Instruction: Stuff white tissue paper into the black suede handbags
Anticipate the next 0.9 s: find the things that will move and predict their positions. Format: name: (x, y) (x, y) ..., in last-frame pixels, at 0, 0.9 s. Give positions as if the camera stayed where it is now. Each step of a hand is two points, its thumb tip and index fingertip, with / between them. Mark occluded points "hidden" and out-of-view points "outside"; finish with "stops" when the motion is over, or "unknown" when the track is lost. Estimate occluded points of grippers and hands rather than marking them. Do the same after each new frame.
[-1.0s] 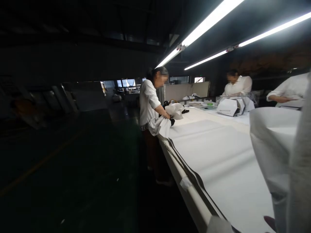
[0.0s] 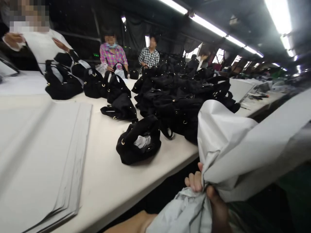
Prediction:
white tissue paper sheet: (224, 165) (177, 155)
right hand: (210, 184)/(195, 169) (164, 161)/(163, 136)

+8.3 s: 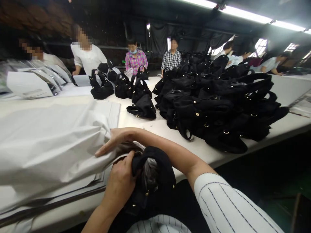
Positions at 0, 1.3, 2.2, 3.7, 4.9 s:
black suede handbag: (148, 181) (140, 173) (138, 174) (132, 176) (130, 176)
white tissue paper sheet: hidden (114, 128) (125, 142) hidden hidden
left hand: (134, 165)/(132, 152) (118, 162)/(118, 162) (111, 155)/(115, 153) (117, 151)/(116, 152) (119, 155)/(120, 153)

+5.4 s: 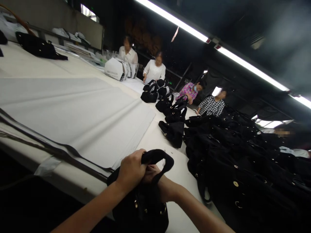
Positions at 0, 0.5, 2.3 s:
black suede handbag: (141, 197) (135, 209) (164, 186)
left hand: (145, 161)/(147, 158) (155, 166)/(151, 159) (158, 212)/(158, 218)

